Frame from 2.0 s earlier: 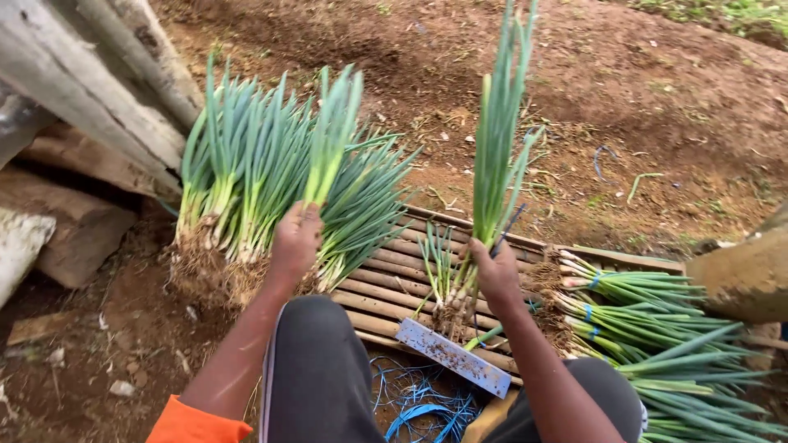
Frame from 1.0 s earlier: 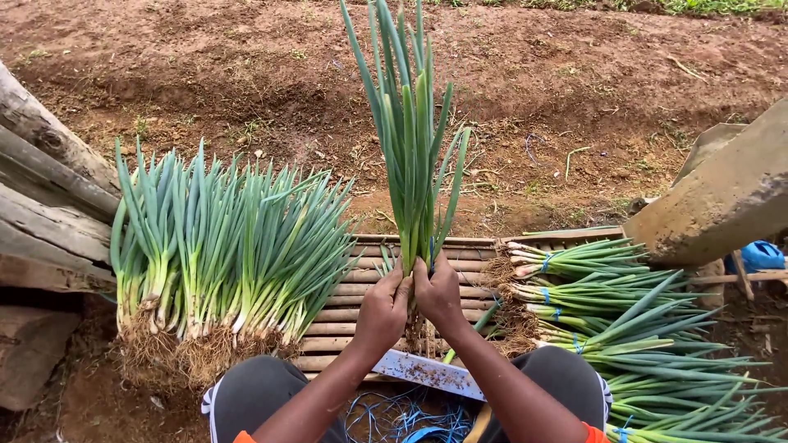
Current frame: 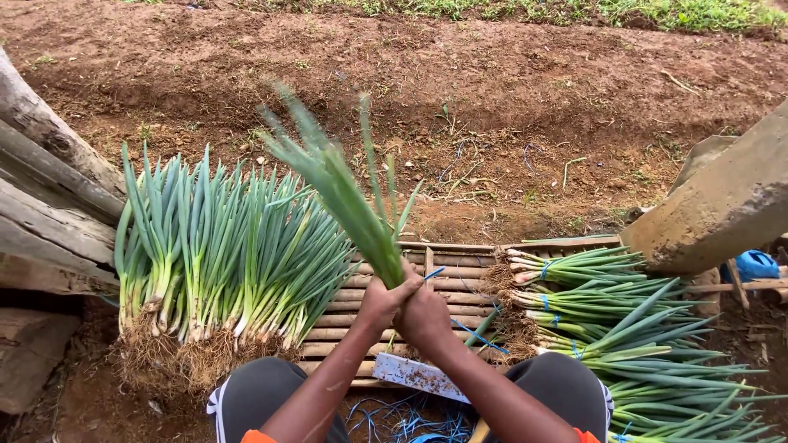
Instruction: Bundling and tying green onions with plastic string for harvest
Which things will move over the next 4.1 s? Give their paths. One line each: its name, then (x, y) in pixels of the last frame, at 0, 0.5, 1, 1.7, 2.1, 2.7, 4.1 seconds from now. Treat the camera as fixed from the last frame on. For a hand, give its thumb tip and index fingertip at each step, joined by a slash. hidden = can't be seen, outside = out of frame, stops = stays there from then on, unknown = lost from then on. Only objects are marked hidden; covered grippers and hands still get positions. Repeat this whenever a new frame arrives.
bunch of green onions: (366, 228) (362, 231) (333, 239) (420, 254) (396, 258) (427, 257) (401, 253)
blue plastic string: (433, 276) (397, 275) (379, 299) (460, 240) (435, 258) (454, 249) (433, 266)
left hand: (423, 280)/(408, 267) (392, 263)/(402, 265) (371, 252)/(374, 270) (424, 316)/(408, 323) (414, 307)/(403, 314) (433, 314)/(433, 325) (416, 293)/(412, 300)
right hand: (396, 290)/(402, 289) (389, 312)/(393, 282) (372, 325)/(400, 255) (415, 245)/(436, 250) (402, 272)/(413, 273) (403, 264)/(416, 268) (401, 259)/(427, 248)

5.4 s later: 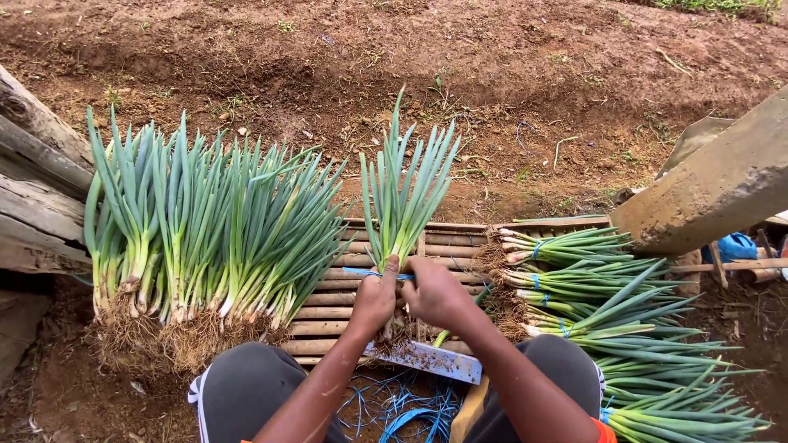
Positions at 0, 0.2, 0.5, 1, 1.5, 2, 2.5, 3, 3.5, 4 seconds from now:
bunch of green onions: (396, 228) (393, 226) (394, 221) (399, 221) (394, 212) (434, 219) (441, 211) (433, 218) (419, 213) (374, 209)
blue plastic string: (392, 276) (377, 273) (375, 266) (371, 267) (385, 264) (396, 281) (378, 273) (379, 279) (354, 265) (350, 264)
left hand: (395, 264)/(396, 284) (399, 264)/(389, 281) (398, 253)/(401, 291) (389, 253)/(401, 285) (367, 244)/(398, 270) (395, 259)/(413, 296) (402, 271)/(402, 290) (398, 275)/(393, 301) (388, 275)/(391, 285) (353, 252)/(376, 269)
right hand: (408, 286)/(407, 278) (411, 268)/(406, 267) (397, 275)/(398, 272) (397, 268)/(394, 263) (406, 264)/(402, 263) (411, 274)/(408, 275) (390, 255)/(384, 256) (360, 264)/(362, 263) (362, 237)/(369, 243) (363, 259)/(369, 263)

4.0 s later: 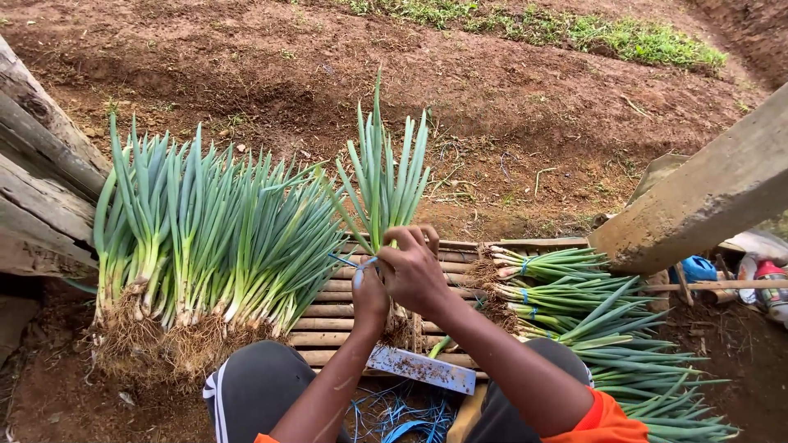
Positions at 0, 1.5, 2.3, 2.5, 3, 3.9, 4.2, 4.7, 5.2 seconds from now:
bunch of green onions: (388, 215) (412, 231) (449, 245) (480, 273) (468, 265) (421, 263) (408, 267) (398, 272) (403, 274)
blue plastic string: (364, 265) (405, 273) (416, 297) (426, 309) (425, 310) (408, 302) (401, 297) (399, 302) (395, 294)
left hand: (369, 253)/(386, 271) (389, 261)/(402, 291) (410, 276)/(417, 258) (428, 279)/(439, 282) (426, 291)/(435, 282) (412, 291)/(408, 280) (396, 289)/(391, 282) (399, 293)/(389, 288) (414, 299)/(395, 290)
right hand: (377, 259)/(383, 264) (425, 270)/(415, 272) (421, 278)/(412, 280) (419, 277)/(407, 279) (413, 275)/(398, 276) (416, 307)/(408, 293) (405, 302)/(428, 279) (395, 307)/(394, 286) (400, 301)/(398, 296)

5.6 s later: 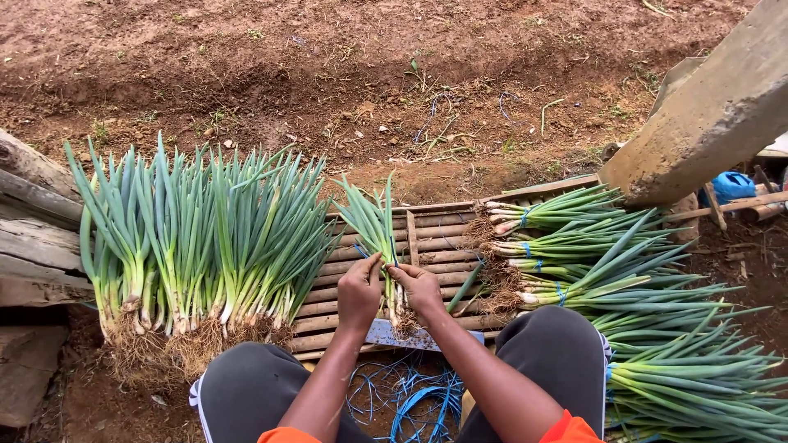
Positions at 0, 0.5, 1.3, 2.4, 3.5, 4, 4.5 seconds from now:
bunch of green onions: (384, 250) (386, 250) (386, 241) (393, 230) stops
blue plastic string: (385, 265) (392, 270) (397, 260) (399, 251) stops
left hand: (382, 264)/(380, 250) (392, 264)/(393, 262) (393, 257)/(390, 254) (390, 254)/(395, 260) (389, 245)/(388, 245) stops
right hand: (386, 268)/(389, 263) (389, 267)/(389, 263) (388, 268)/(389, 261) (399, 258)/(407, 249) (391, 259)/(393, 248) stops

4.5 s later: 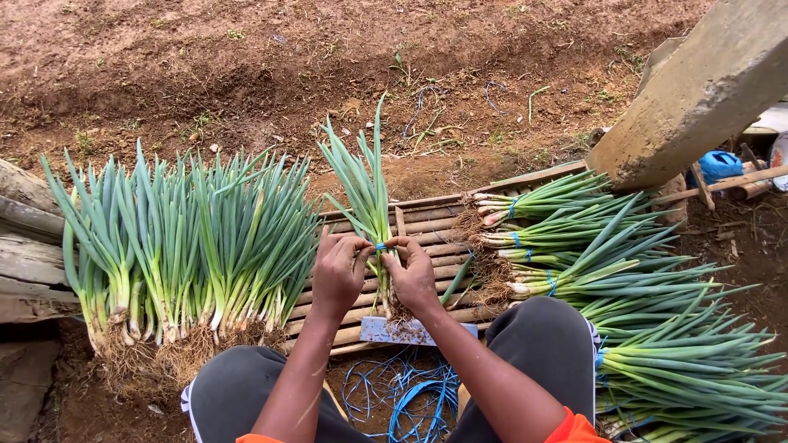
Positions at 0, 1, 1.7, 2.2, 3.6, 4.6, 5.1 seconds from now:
bunch of green onions: (376, 224) (377, 223) (377, 221) (372, 221) (367, 229) (379, 249) (379, 260)
blue plastic string: (379, 247) (385, 244) (383, 244) (379, 250) (373, 257) (379, 270) (380, 280)
left hand: (372, 246)/(369, 248) (380, 245)/(377, 243) (360, 246)/(345, 246) (369, 248)/(378, 250) (355, 251)/(364, 256) (369, 265)/(374, 273) (373, 274)/(375, 287)
right hand: (379, 257)/(383, 244) (384, 252)/(384, 251) (401, 247)/(396, 248) (397, 251)/(392, 254) (392, 261)/(392, 253) (390, 259)/(386, 256) (389, 276)/(386, 270)

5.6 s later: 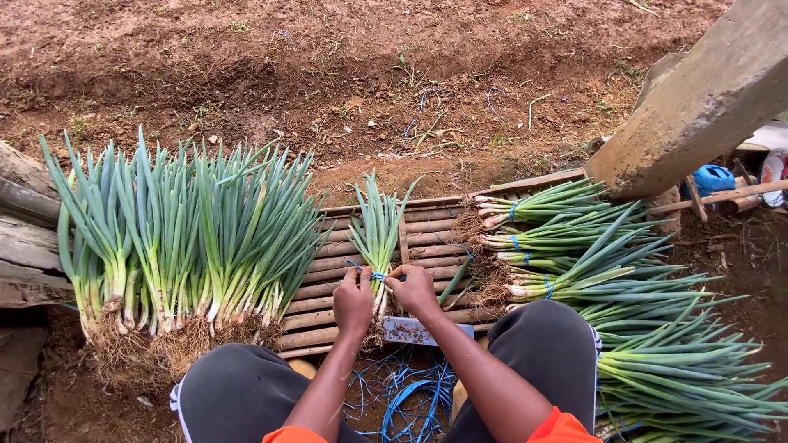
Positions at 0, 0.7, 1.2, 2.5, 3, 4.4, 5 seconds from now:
left hand: (369, 271)/(372, 282) (366, 270)/(369, 281) (370, 267)/(373, 276) (387, 267)/(381, 270) (391, 276)/(388, 275) (394, 273)/(388, 269) (390, 268)/(391, 270)
right hand: (385, 284)/(384, 281) (390, 282)/(383, 282) (385, 265)/(382, 262) (384, 280)/(380, 278) (392, 274)/(390, 272) (396, 272)/(395, 259) (395, 272)/(402, 268)

